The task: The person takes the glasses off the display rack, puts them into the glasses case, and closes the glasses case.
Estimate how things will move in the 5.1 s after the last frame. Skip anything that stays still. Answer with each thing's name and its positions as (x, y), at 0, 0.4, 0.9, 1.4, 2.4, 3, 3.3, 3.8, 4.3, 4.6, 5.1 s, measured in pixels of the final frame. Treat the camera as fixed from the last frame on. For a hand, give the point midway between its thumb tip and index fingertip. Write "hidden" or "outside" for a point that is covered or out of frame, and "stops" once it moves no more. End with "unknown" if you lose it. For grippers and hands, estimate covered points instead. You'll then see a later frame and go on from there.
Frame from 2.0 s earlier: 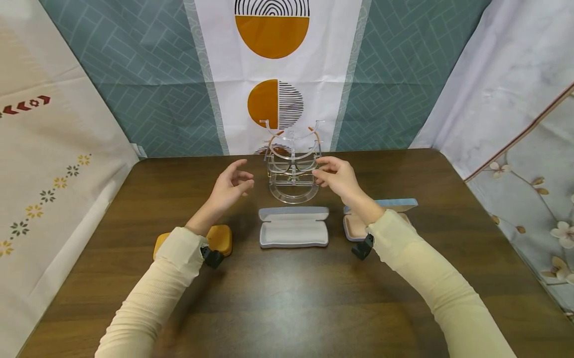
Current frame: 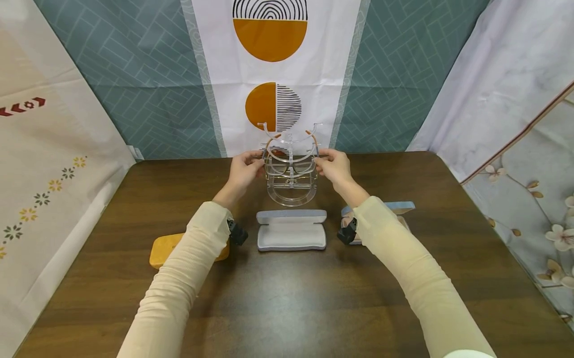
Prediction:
gray glasses with orange temple tips: (291, 163) (290, 163) (290, 167) (289, 173) (290, 183) (290, 192) (290, 197) (291, 207) (290, 215) stops
left hand: (260, 156) (259, 157) (258, 160) (256, 165) (255, 177) (254, 186) (253, 191) (253, 201) (253, 211) (254, 213) (256, 217)
right hand: (314, 154) (314, 153) (313, 155) (314, 161) (317, 173) (320, 181) (320, 186) (321, 195) (322, 204) stops

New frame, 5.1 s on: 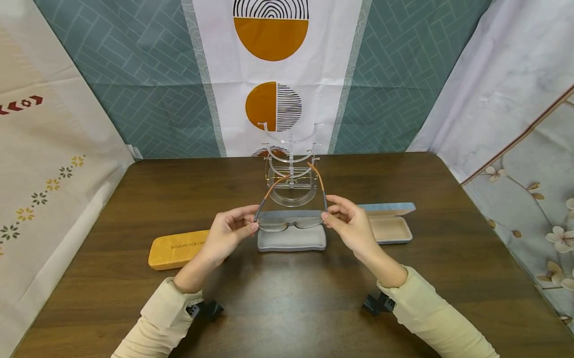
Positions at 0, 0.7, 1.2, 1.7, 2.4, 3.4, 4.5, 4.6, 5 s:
left hand: (256, 218) (262, 222) (263, 225) (263, 227) (263, 227) (261, 220) stops

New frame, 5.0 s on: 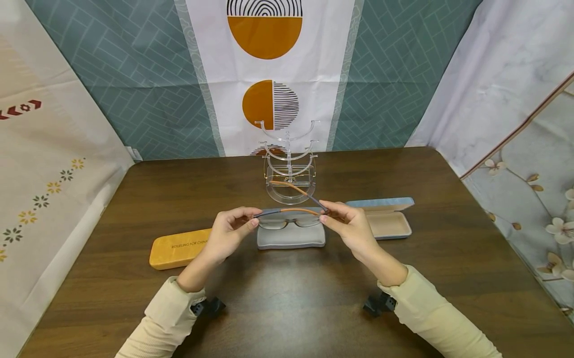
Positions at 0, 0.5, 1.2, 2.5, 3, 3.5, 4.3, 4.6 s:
gray glasses with orange temple tips: (290, 217) (290, 217) (288, 218) (289, 220) (292, 225) (293, 230) stops
left hand: (257, 218) (258, 217) (255, 215) (255, 217) (259, 224) (261, 228) stops
right hand: (317, 211) (317, 212) (315, 214) (316, 216) (321, 220) (321, 225) stops

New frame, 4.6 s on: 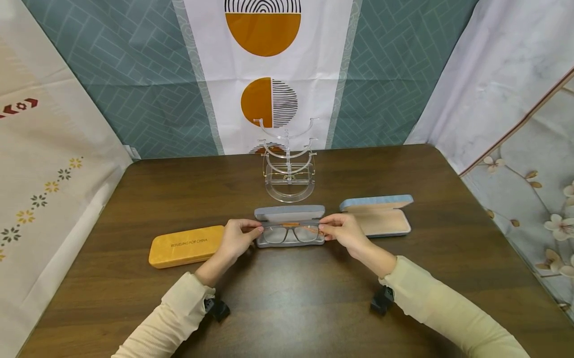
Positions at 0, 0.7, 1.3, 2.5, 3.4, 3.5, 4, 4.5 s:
left hand: (260, 228) (260, 227) (259, 230) (256, 206) (263, 213) (263, 214) (263, 219) (263, 223)
right hand: (317, 226) (315, 226) (317, 226) (318, 205) (313, 211) (313, 212) (313, 217) (313, 220)

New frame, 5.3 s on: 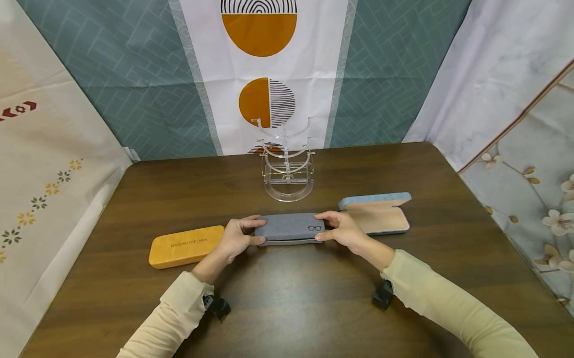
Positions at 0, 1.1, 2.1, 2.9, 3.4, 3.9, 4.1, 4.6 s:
left hand: (263, 231) (262, 234) (261, 217) (257, 231) (256, 230) (252, 210) (257, 212) (257, 220)
right hand: (312, 228) (313, 226) (312, 229) (311, 222) (310, 225) (312, 202) (309, 204) (309, 213)

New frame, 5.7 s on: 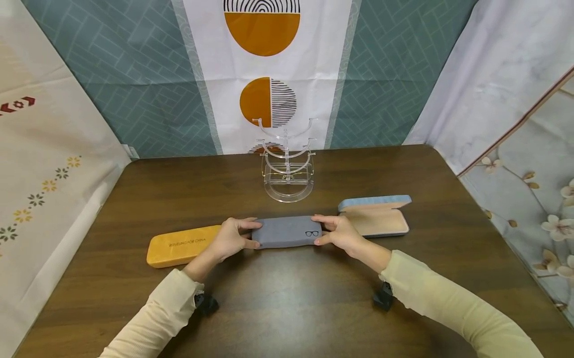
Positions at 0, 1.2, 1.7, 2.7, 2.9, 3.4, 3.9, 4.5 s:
thin wire-frame glasses: (288, 176) (288, 176) (288, 176) (287, 176) (287, 176) (287, 178) (286, 183) (286, 190)
left hand: (258, 236) (253, 181) (252, 171) (259, 169) (259, 168) (257, 172) (255, 177) (255, 185)
right hand: (310, 230) (311, 175) (310, 167) (309, 167) (309, 167) (310, 169) (311, 174) (312, 180)

